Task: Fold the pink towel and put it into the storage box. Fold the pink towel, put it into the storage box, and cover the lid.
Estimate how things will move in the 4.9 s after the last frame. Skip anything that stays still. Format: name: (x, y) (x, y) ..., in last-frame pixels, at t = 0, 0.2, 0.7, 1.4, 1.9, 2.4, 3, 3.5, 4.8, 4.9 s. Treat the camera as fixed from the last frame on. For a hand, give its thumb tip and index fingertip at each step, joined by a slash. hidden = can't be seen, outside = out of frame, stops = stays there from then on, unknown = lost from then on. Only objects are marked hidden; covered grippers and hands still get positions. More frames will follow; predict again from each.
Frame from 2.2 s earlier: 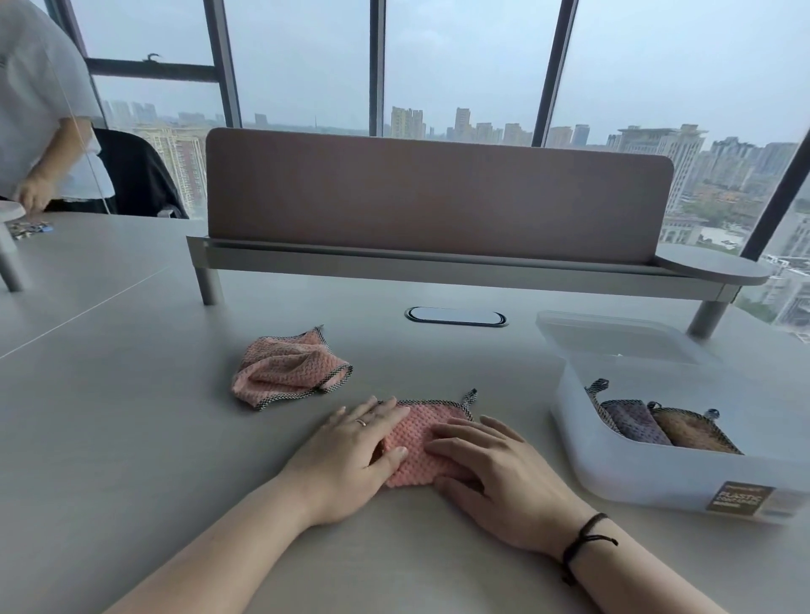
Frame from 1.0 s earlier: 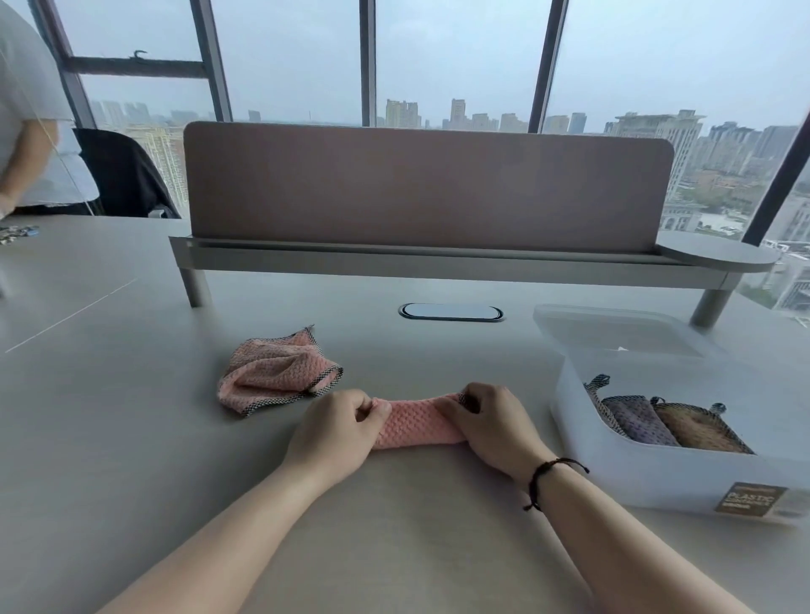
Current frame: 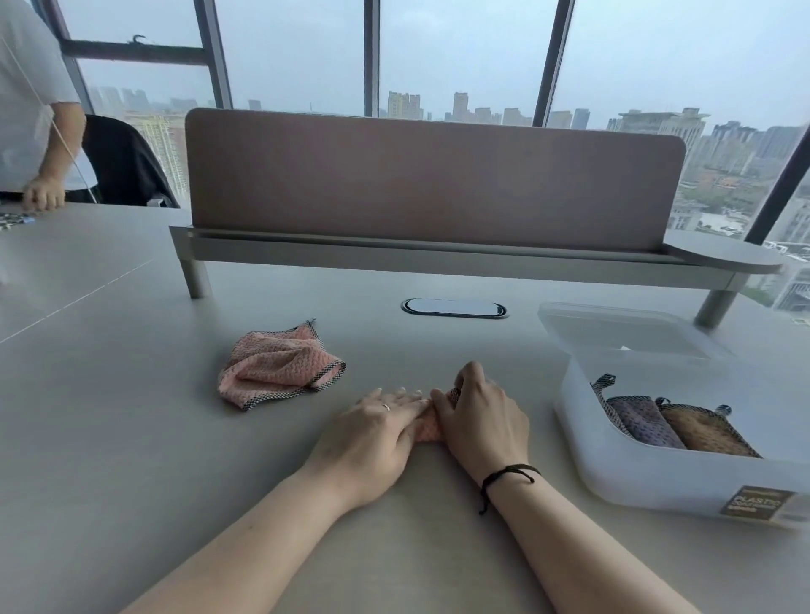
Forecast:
pink towel: (427, 424) (407, 411) (421, 426) (433, 430) (542, 420) (654, 387) (619, 413) stops
pink towel: (278, 367) (278, 367) (278, 367) (278, 367) (278, 367) (278, 367) (278, 367) (278, 367) (311, 357) (308, 357)
left hand: (418, 420)/(431, 401) (413, 429)/(424, 407) (412, 446)/(420, 389) (429, 439)/(421, 404) (539, 420)/(525, 403) (611, 328)/(585, 317) (604, 380)/(600, 371) (620, 375)/(597, 363) (312, 381)/(296, 403) (304, 376)/(308, 383)
right hand: (439, 386)/(462, 386) (392, 416)/(400, 390) (399, 445)/(423, 381) (444, 453)/(443, 400) (522, 352)/(525, 332) (661, 375)/(657, 346) (640, 442)/(607, 403) (627, 435)/(608, 373) (332, 393)/(317, 377) (318, 389)/(311, 383)

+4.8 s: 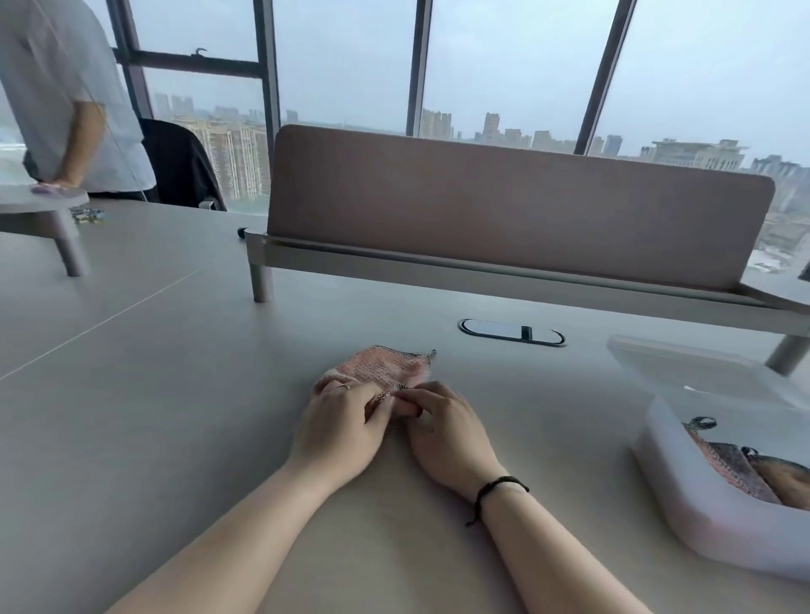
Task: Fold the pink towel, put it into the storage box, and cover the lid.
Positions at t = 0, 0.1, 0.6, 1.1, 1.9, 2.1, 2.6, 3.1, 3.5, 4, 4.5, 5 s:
pink towel: (382, 372) (380, 372) (416, 411) (539, 418) (605, 437) (567, 438) (457, 496) (459, 452) (464, 453) (479, 472) stops
left hand: (392, 398)/(373, 419) (384, 393)/(384, 399) (385, 399)/(406, 391) (408, 321)/(431, 331) (532, 421)/(495, 431) (482, 431)/(466, 407) (401, 395)/(395, 394) (389, 362)/(381, 366) (386, 386)/(392, 371) (417, 481)/(414, 463) (410, 492)/(399, 482) (402, 503)/(391, 490)
right hand: (407, 412)/(390, 394) (397, 406)/(387, 399) (478, 419)/(475, 420) (656, 294)/(666, 311) (746, 263)/(745, 292) (771, 304)/(801, 339) (553, 415)/(559, 427) (538, 386)/(536, 388) (551, 391)/(555, 404) (564, 473)/(574, 450) (567, 482)/(571, 469) (565, 493)/(569, 479)

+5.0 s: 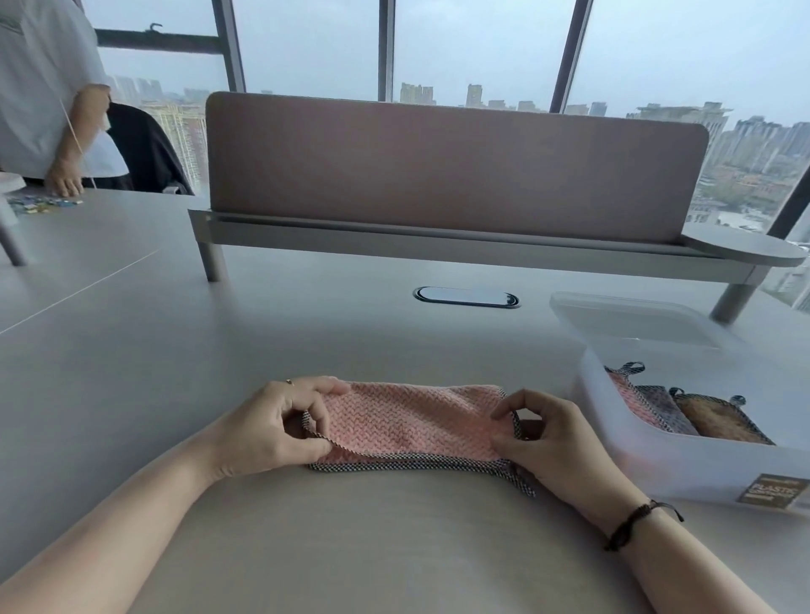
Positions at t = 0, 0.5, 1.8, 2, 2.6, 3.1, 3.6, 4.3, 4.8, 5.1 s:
pink towel: (409, 425) (406, 425) (412, 421) (411, 421) (407, 423) (420, 448) (416, 447) (421, 422) (424, 419) (416, 419)
left hand: (330, 455)/(322, 445) (340, 437)/(343, 401) (396, 428)/(381, 372) (399, 432)/(374, 389) (378, 409)/(358, 420) (394, 480)/(394, 468) (383, 539)/(388, 514) (418, 474)/(410, 460) (401, 380)/(397, 399) (402, 384)/(391, 392)
right hand: (494, 438)/(494, 423) (492, 439)/(494, 423) (424, 421)/(465, 374) (425, 419)/(466, 372) (417, 437)/(448, 440) (441, 437)/(438, 406) (415, 505)/(415, 487) (438, 452)/(472, 459) (436, 379)/(459, 401) (435, 376)/(451, 395)

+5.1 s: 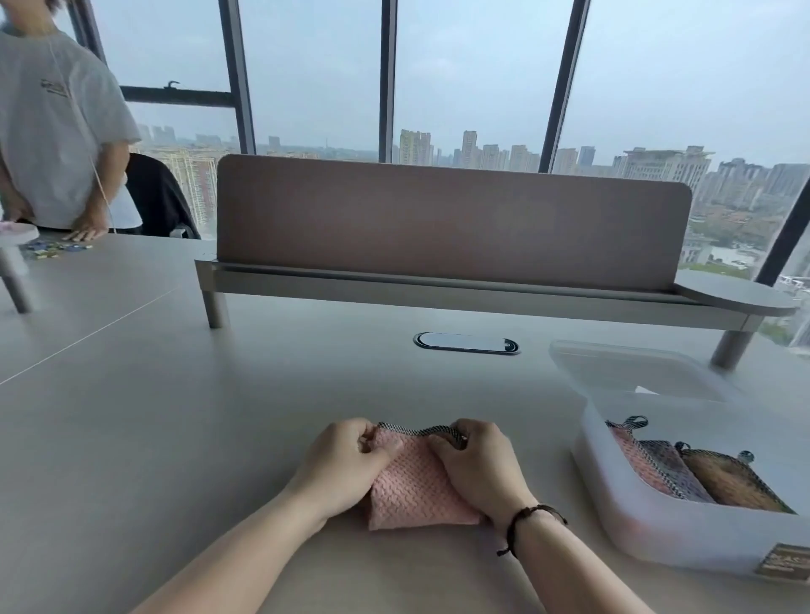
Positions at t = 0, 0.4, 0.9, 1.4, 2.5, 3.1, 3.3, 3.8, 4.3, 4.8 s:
pink towel: (416, 479) (418, 481) (432, 485) (430, 507) (423, 491) (422, 489) (422, 488) (414, 485) (425, 476) (419, 469)
left hand: (402, 442)/(391, 449) (405, 492)/(389, 430) (412, 524)/(401, 408) (414, 507)/(423, 490) (392, 498)/(405, 464) (411, 521)/(405, 442) (415, 510)/(400, 442) (410, 519)/(409, 513) (400, 486)/(396, 465) (391, 436)/(383, 444)
right hand: (436, 431)/(452, 452) (433, 428)/(447, 446) (446, 439)/(451, 451) (447, 490)/(438, 484) (441, 441)/(454, 431) (404, 554)/(396, 469) (410, 552)/(396, 470) (408, 547)/(396, 466) (449, 487)/(465, 494) (446, 443)/(471, 464)

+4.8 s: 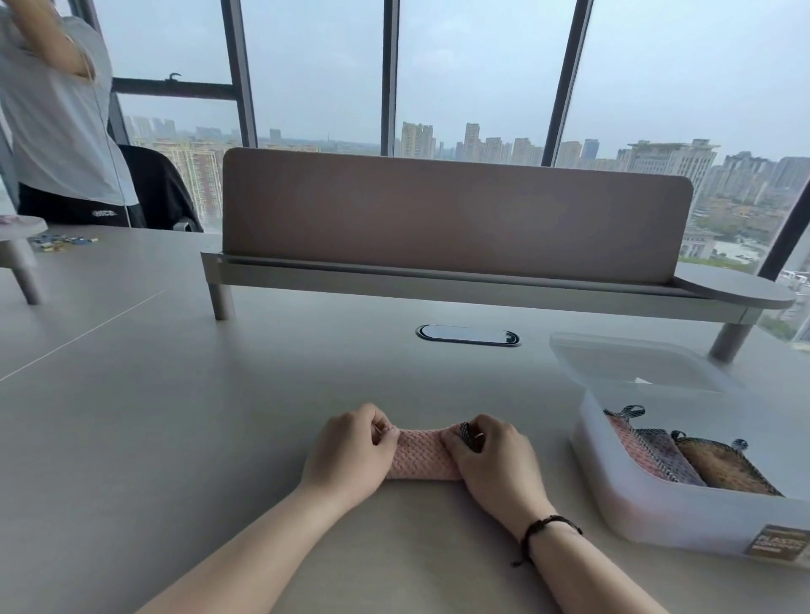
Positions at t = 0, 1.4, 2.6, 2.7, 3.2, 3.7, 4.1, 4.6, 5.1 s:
pink towel: (421, 454) hidden (441, 462) (459, 462) (579, 407) (663, 449) (653, 453) (399, 455) (399, 455)
translucent plastic storage box with hinged lid: (696, 481) (696, 481) (696, 481) (696, 481) (696, 481) (696, 481) (712, 497) (607, 484) (422, 490)
left hand: (394, 423)/(386, 431) (427, 492)/(432, 426) (450, 485)/(429, 463) (454, 515)/(446, 483) (649, 436)/(601, 404) (600, 403)/(607, 388) (600, 395)/(606, 384) (515, 401)/(503, 374) (339, 383)/(351, 361)
right hand: (447, 430)/(472, 450) (404, 472)/(418, 412) (474, 457)/(485, 469) (485, 445)/(488, 447) (611, 404)/(629, 372) (710, 448)/(682, 433) (689, 462)/(674, 439) (670, 412)/(666, 391) (494, 389)/(480, 401)

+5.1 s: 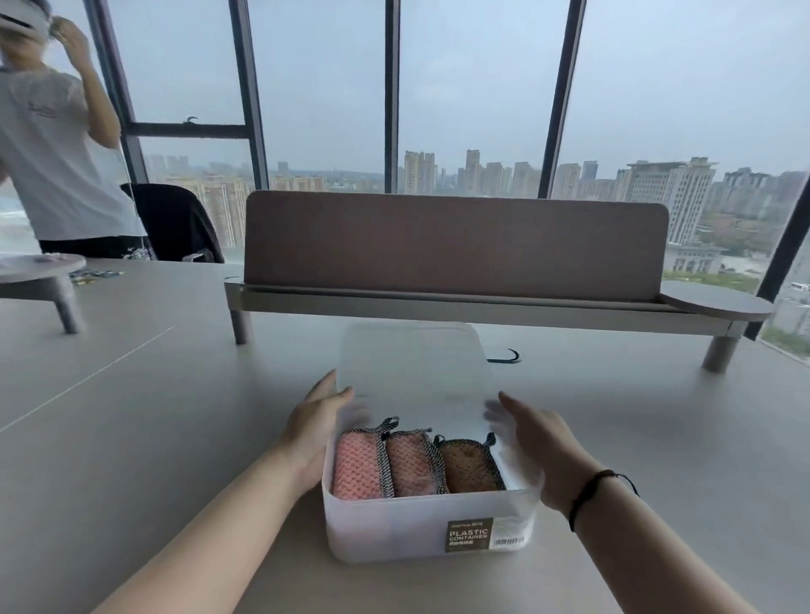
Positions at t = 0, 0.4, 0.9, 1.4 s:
translucent plastic storage box with hinged lid: (430, 491) (419, 486) (426, 471) (440, 480)
left hand: (354, 396)/(364, 377) (312, 360)/(336, 347) (328, 401)/(356, 385) (351, 440)/(366, 411)
right hand: (493, 400)/(481, 411) (535, 372)/(493, 386) (517, 391)/(519, 386) (511, 455)/(525, 410)

